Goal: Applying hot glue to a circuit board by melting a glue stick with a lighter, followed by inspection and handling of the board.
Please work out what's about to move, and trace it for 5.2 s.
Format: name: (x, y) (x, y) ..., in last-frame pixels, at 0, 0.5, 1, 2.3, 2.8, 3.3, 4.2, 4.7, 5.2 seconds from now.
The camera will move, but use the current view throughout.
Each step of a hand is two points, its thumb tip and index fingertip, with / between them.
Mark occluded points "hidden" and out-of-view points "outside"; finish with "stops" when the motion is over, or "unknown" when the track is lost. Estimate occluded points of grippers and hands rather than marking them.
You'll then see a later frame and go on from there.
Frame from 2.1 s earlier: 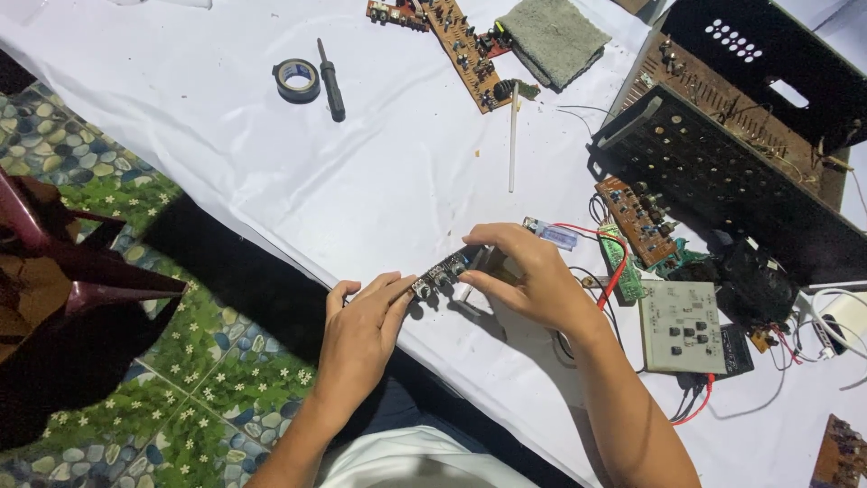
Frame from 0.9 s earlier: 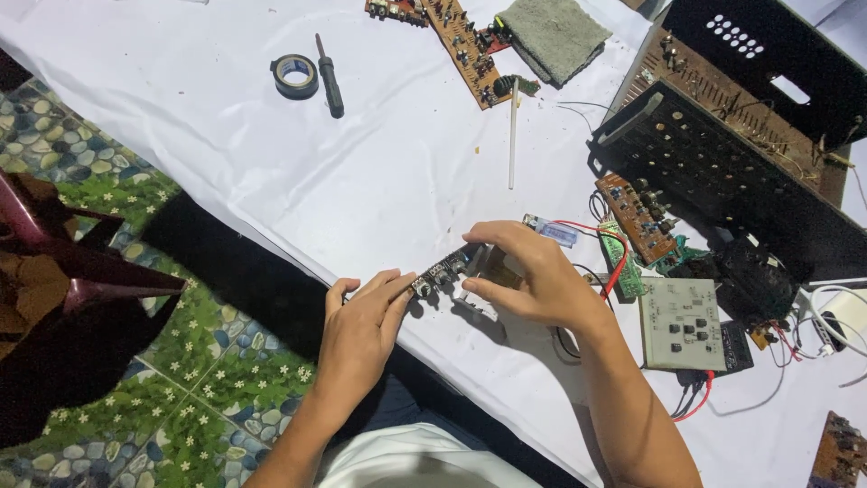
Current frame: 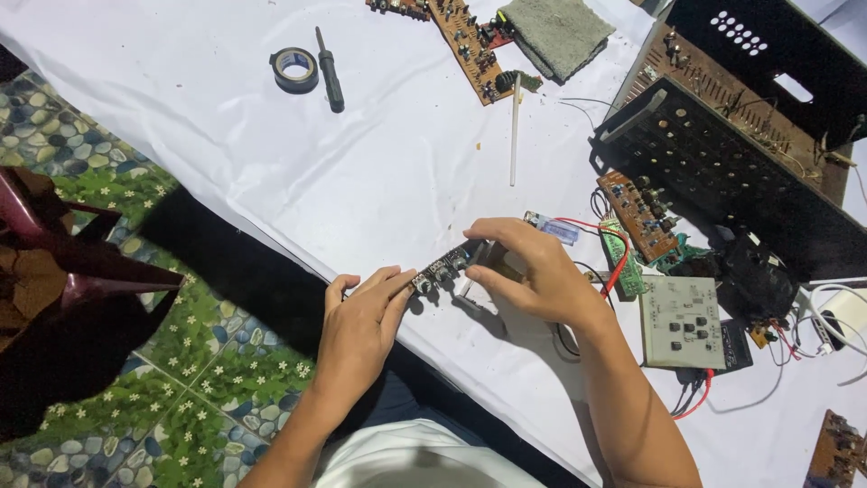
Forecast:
right hand: (473, 274)/(469, 233) (472, 272)/(467, 233) (471, 271)/(467, 233) (471, 274)/(468, 235) (465, 289)/(455, 251) (466, 283)/(450, 257) (475, 272)/(458, 257) (483, 266)/(465, 253) (477, 269)/(460, 241)

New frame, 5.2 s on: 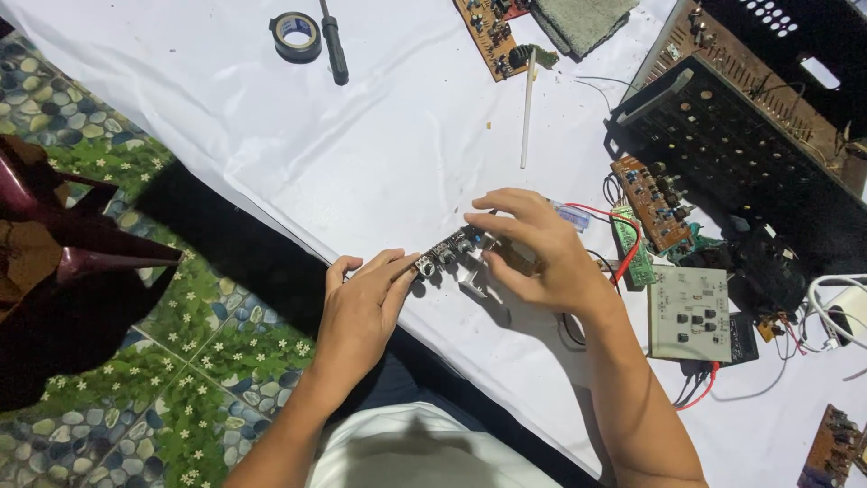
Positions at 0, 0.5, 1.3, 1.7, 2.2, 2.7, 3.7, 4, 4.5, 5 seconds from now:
right hand: (486, 250)/(469, 221) (483, 253)/(460, 233) (467, 226)/(455, 213) (459, 233)/(453, 227) (454, 231)/(450, 233) (451, 240)/(450, 236) (461, 224)/(448, 233) (469, 220)/(450, 228) (460, 231)/(448, 226) (464, 230)/(448, 229)

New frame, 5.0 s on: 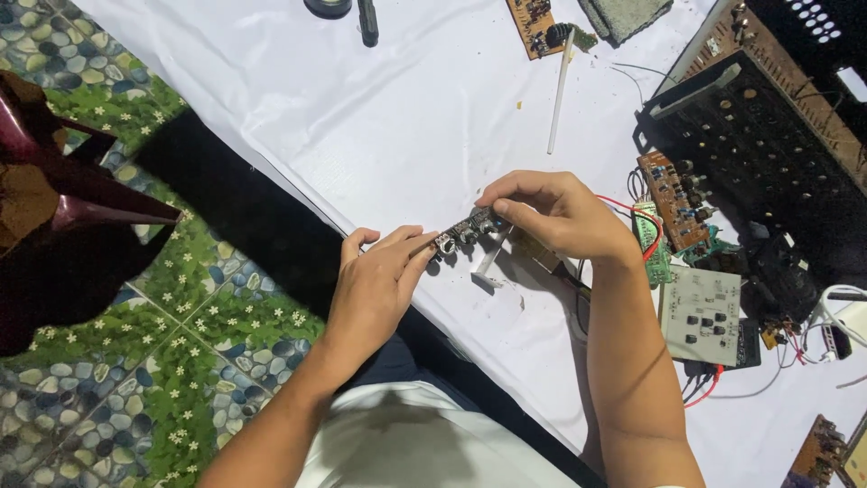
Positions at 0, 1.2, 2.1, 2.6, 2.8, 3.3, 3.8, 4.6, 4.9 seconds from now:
right hand: (499, 211)/(483, 207) (480, 218)/(477, 213) (480, 209)/(478, 216) (500, 195)/(490, 199) (546, 165)/(527, 173) (561, 145)/(556, 164) (556, 135)/(541, 151) (493, 244)/(479, 187) (484, 240)/(471, 210)

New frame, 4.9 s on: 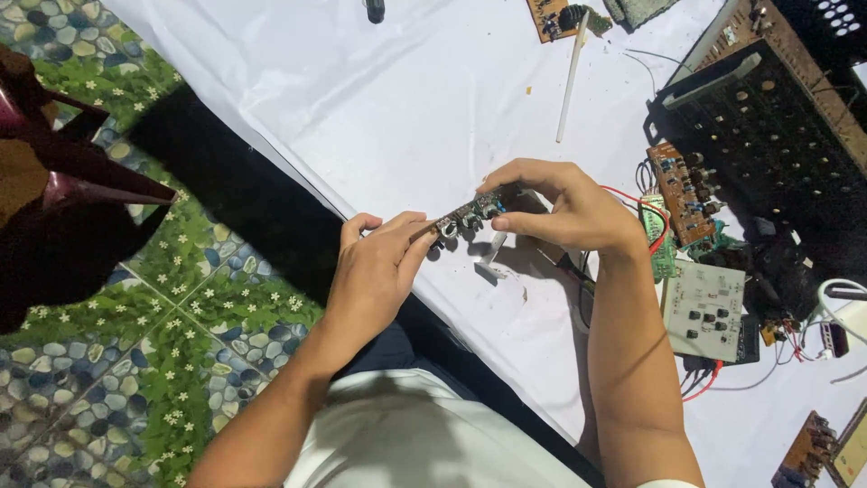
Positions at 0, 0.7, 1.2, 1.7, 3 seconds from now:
left hand: (434, 233)/(435, 233) (437, 228)/(435, 247) (425, 233)/(399, 189) (437, 249)/(436, 216) (431, 249)/(435, 216)
right hand: (494, 226)/(482, 192) (490, 198)/(480, 169) (474, 181)/(467, 157) (480, 184)/(448, 167) (481, 189)/(449, 168)

